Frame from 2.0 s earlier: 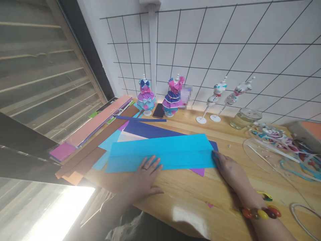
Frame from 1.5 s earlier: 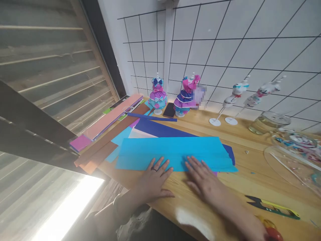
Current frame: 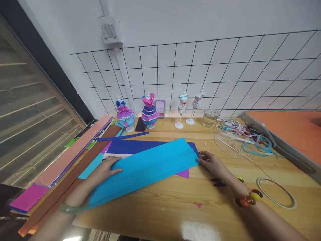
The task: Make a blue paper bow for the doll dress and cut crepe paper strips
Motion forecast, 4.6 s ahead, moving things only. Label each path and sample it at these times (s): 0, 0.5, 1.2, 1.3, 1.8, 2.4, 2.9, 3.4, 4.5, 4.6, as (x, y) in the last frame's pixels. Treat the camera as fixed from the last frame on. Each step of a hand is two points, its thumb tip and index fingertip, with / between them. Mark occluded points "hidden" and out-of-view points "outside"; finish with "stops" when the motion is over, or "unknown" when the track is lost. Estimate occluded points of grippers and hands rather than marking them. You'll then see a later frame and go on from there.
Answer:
turquoise crepe paper sheet: (149, 168) (148, 169) (143, 173) (142, 174) (154, 162) (151, 153) (150, 153) (151, 153) stops
yellow and black thread snips: (226, 182) (226, 182) (226, 182) (226, 182) (226, 182) (226, 182) (227, 179) (225, 169) (217, 160) (216, 160)
left hand: (123, 168)/(123, 157) (125, 164)/(121, 166) (114, 168)/(111, 172) (115, 169)/(113, 173) (127, 151)/(126, 151) (171, 155)/(172, 153) (193, 165)/(190, 158) (194, 166)/(190, 156) (192, 157)/(190, 158) (192, 157)/(190, 158)
right hand: (198, 158)/(197, 154) (197, 159)/(196, 157) (188, 154)/(194, 156) (188, 152)/(194, 153) (196, 159)/(204, 162) (203, 159)/(201, 162) (231, 186)/(219, 178) (231, 177)/(222, 170) (214, 165)/(215, 168) (213, 165)/(213, 168)

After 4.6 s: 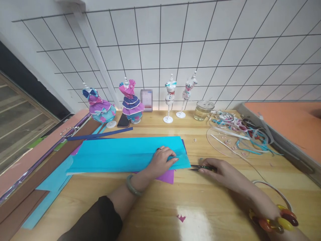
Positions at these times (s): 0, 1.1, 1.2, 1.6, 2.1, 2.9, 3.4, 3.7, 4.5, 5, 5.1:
yellow and black thread snips: (205, 168) (198, 169) (198, 169) (198, 170) (197, 169) (194, 168) (193, 170) (192, 170) (191, 170) stops
left hand: (178, 159)/(176, 160) (177, 159)/(179, 153) stops
right hand: (201, 171)/(202, 172) (195, 173)/(194, 171) (195, 173)/(193, 170) (195, 173)/(193, 171) (194, 173)/(193, 170) (192, 172)/(190, 168) (190, 173)/(190, 170) (191, 173)/(192, 171) (188, 172)/(192, 169) (187, 172)/(186, 158) (186, 172)/(185, 156)

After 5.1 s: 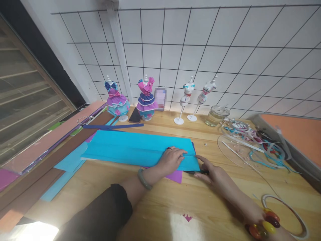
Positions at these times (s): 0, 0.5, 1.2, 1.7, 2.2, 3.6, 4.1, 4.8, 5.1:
yellow and black thread snips: (199, 173) (197, 172) (196, 173) (194, 172) (193, 172) (189, 171) (189, 171) (188, 173) (186, 172)
left hand: (184, 158)/(188, 154) (184, 157)/(188, 154) (184, 157)/(188, 154) (184, 156)/(188, 154) (184, 157)/(187, 154) (183, 156)/(187, 153) (183, 157)/(188, 153) (168, 167)/(172, 160) (168, 166)/(172, 160)
right hand: (196, 173)/(195, 158) (195, 174)/(194, 158) (193, 174)/(193, 157) (191, 174)/(191, 156) (190, 174)/(190, 156) (184, 174)/(184, 157) (184, 175)/(186, 157) (185, 176)/(186, 158) (182, 174)/(182, 158)

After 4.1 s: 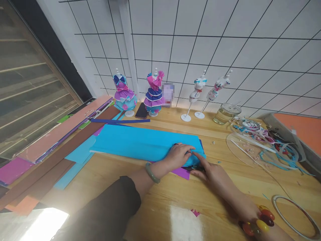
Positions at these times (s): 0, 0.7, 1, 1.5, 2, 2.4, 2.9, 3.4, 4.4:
yellow and black thread snips: (197, 168) (196, 169) (193, 169) (191, 168) (188, 167) (189, 167) (186, 166) (183, 166) (180, 166)
left hand: (191, 153)/(196, 150) (176, 163)/(179, 156) stops
right hand: (192, 171)/(193, 154) (193, 172)/(193, 155) (190, 170)/(190, 155) (188, 170)/(187, 156) (185, 169)/(184, 155) (186, 170)/(184, 156) (183, 169)/(181, 156) (179, 169)/(178, 155) (177, 169)/(176, 155)

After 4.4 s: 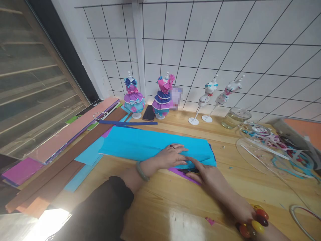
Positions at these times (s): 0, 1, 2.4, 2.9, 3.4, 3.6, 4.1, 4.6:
yellow and black thread snips: (192, 171) (189, 170) (185, 170) (184, 169) (182, 169) (183, 168) (198, 174) (222, 157)
left hand: (187, 165)/(188, 161) (186, 166)/(186, 162) (177, 164)/(181, 152) stops
right hand: (189, 174)/(187, 159) (185, 172)/(185, 156) (182, 172)/(182, 154) (180, 171)/(180, 156) (177, 172)/(177, 155) (178, 171)/(178, 156) (194, 180)/(192, 164) (215, 159)/(214, 162)

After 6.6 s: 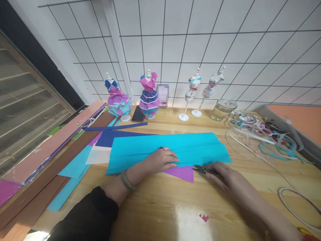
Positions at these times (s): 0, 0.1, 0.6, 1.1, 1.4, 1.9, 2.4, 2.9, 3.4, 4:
yellow and black thread snips: (207, 170) (205, 170) (198, 168) (197, 168) (197, 168) (195, 168) (195, 169) (199, 168) (200, 170) (201, 171)
left hand: (178, 167)/(180, 164) (177, 167)/(180, 165) (177, 169)/(178, 168) (176, 168)/(178, 168) (177, 168)/(178, 168) (177, 167)/(179, 168) (176, 167)/(180, 166) (177, 167)/(178, 156) (177, 168)/(172, 158) (177, 164)/(171, 161)
right hand: (208, 175)/(204, 171) (205, 174)/(202, 171) (198, 172)/(195, 167) (197, 172)/(194, 168) (198, 171)/(195, 168) (195, 172)/(193, 167) (195, 172)/(192, 167) (200, 173)/(197, 165) (200, 174)/(199, 169) (202, 176)/(201, 170)

